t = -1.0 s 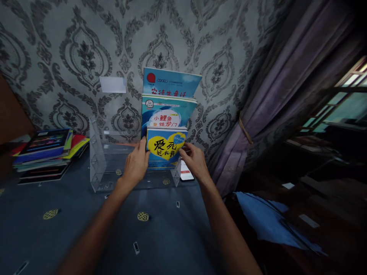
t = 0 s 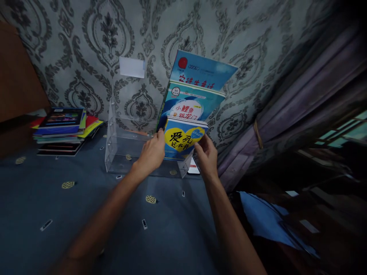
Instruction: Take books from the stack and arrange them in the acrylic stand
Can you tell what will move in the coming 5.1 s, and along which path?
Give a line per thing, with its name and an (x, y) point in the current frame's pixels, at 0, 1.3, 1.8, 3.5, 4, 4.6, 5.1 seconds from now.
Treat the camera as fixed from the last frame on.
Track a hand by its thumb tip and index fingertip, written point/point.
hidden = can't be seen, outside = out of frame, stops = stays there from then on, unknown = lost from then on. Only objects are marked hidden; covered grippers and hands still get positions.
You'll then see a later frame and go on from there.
left hand: (161, 142)/(164, 131) (152, 135)/(159, 125) (153, 139)/(158, 139) (163, 140)/(168, 124) (155, 135)/(160, 126) (156, 151)/(159, 146) (147, 166)/(150, 153)
right hand: (194, 142)/(197, 131) (193, 142)/(200, 128) (194, 143)/(197, 129) (192, 140)/(202, 125) (197, 141)/(206, 127) (185, 172)/(191, 160) (178, 186)/(177, 170)

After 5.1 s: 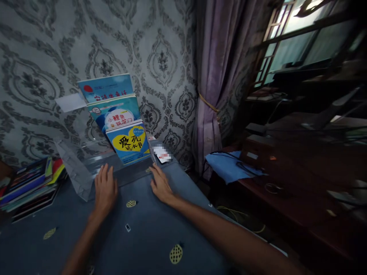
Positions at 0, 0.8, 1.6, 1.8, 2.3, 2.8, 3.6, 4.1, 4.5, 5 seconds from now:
Earth book with black back cover: (28, 176) (28, 176) (28, 176) (28, 176) (28, 176) (31, 172) (30, 180) (1, 179) (20, 218) (49, 249)
left hand: (114, 178)/(115, 166) (108, 197)/(112, 181) (85, 194)/(92, 184) (47, 196)/(52, 187) (38, 179)/(32, 175) (37, 178)/(35, 176) (39, 191)/(40, 178) outside (9, 248)/(22, 224) (40, 196)/(27, 186)
right hand: (153, 180)/(147, 167) (154, 179)/(148, 170) (154, 178)/(150, 171) (154, 178)/(150, 171) (154, 178)/(153, 172) (153, 180)/(152, 175) (152, 180)/(150, 175) (153, 181)/(151, 177) (152, 183)/(151, 181) (152, 183)/(151, 182)

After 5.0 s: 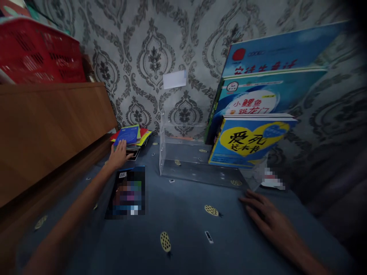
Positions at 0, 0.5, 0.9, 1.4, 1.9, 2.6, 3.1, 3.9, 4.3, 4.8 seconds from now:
Earth book with black back cover: (127, 192) (127, 192) (126, 191) (133, 212) (200, 246) (202, 250) (201, 252) (198, 245) (186, 228) (185, 232)
left hand: (131, 152)/(126, 140) (137, 141)/(131, 134) (133, 170)/(134, 161) (144, 189)/(147, 177) (204, 210)/(203, 196) (165, 192)/(163, 181) (195, 215)/(199, 210) (193, 212)/(197, 205) (193, 202)/(200, 200) (233, 248)/(221, 217)
right hand: (245, 206)/(238, 201) (244, 206)/(239, 203) (243, 206)/(236, 200) (240, 207)/(231, 198) (242, 207)/(231, 199) (213, 225)/(202, 205) (201, 230)/(192, 206) (221, 227)/(213, 205) (232, 221)/(221, 213) (246, 228)/(232, 222)

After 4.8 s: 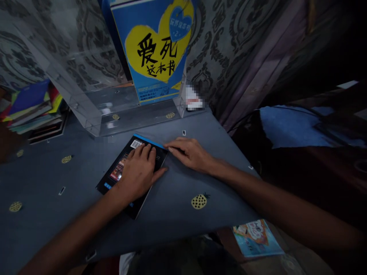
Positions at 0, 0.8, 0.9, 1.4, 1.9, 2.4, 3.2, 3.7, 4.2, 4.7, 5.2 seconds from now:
Earth book with black back cover: (132, 174) (131, 174) (131, 174) (131, 175) (131, 175) (127, 174) (127, 158) (126, 160) (124, 163) stops
left hand: (164, 166)/(155, 149) (159, 162)/(156, 156) (159, 162)/(156, 156) (158, 161)/(156, 155) (159, 164)/(155, 157) (152, 160)/(151, 155) (139, 154)/(144, 148) (144, 188)/(147, 177) (143, 187)/(146, 179) (143, 186)/(147, 179) (140, 161)/(150, 150)
right hand: (169, 148)/(161, 149) (170, 146)/(160, 145) (170, 146)/(160, 144) (170, 145)/(160, 143) (168, 154)/(159, 152) (157, 167)/(149, 153) (146, 143)/(140, 134) (148, 153)/(141, 146) (159, 189)/(144, 186) (159, 190)/(143, 186) (156, 193)/(145, 190)

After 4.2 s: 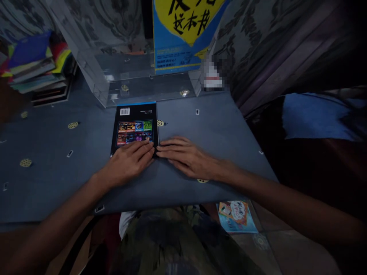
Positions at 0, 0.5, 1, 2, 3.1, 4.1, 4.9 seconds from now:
Earth book with black back cover: (135, 131) (136, 131) (133, 133) (117, 152) (122, 148) (134, 139) (135, 137)
left hand: (153, 157)/(155, 151) (153, 156)/(156, 151) (150, 134)/(160, 125) (128, 175)/(128, 156) (125, 181)/(124, 159) (129, 129)/(125, 117) (154, 120)/(162, 112)
right hand: (168, 160)/(154, 157) (168, 161)/(153, 156) (165, 164)/(153, 161) (152, 170)/(144, 157) (158, 179)/(152, 157) (156, 180)/(150, 175) (159, 180)/(151, 173)

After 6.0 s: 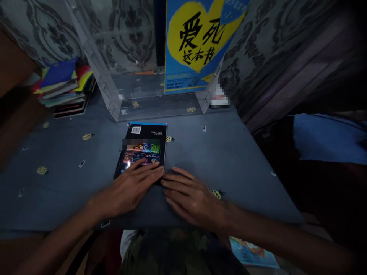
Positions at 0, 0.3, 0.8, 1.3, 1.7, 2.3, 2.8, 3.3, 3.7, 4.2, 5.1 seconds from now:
Earth book with black back cover: (142, 152) (140, 154) (141, 152) (142, 153) (143, 154) (151, 196) (136, 180) (158, 159) (157, 161) (159, 159) (140, 163)
left hand: (148, 183)/(169, 169) (141, 195)/(164, 183) (147, 196)/(163, 185) (130, 182)/(132, 163) (143, 176)/(134, 156) (130, 226)/(137, 199) (84, 178)/(96, 165) (139, 119)/(137, 119) (137, 141)/(143, 134) (137, 142)/(140, 130) (168, 160)/(162, 156)
right hand: (167, 197)/(161, 195) (170, 180)/(159, 175) (162, 166)/(154, 156) (161, 143)/(155, 134) (161, 146)/(158, 132) (182, 222)/(177, 189) (191, 198)/(176, 190) (181, 178)/(185, 184) (159, 166)/(153, 160) (166, 140)/(161, 129) (182, 135)/(173, 137)

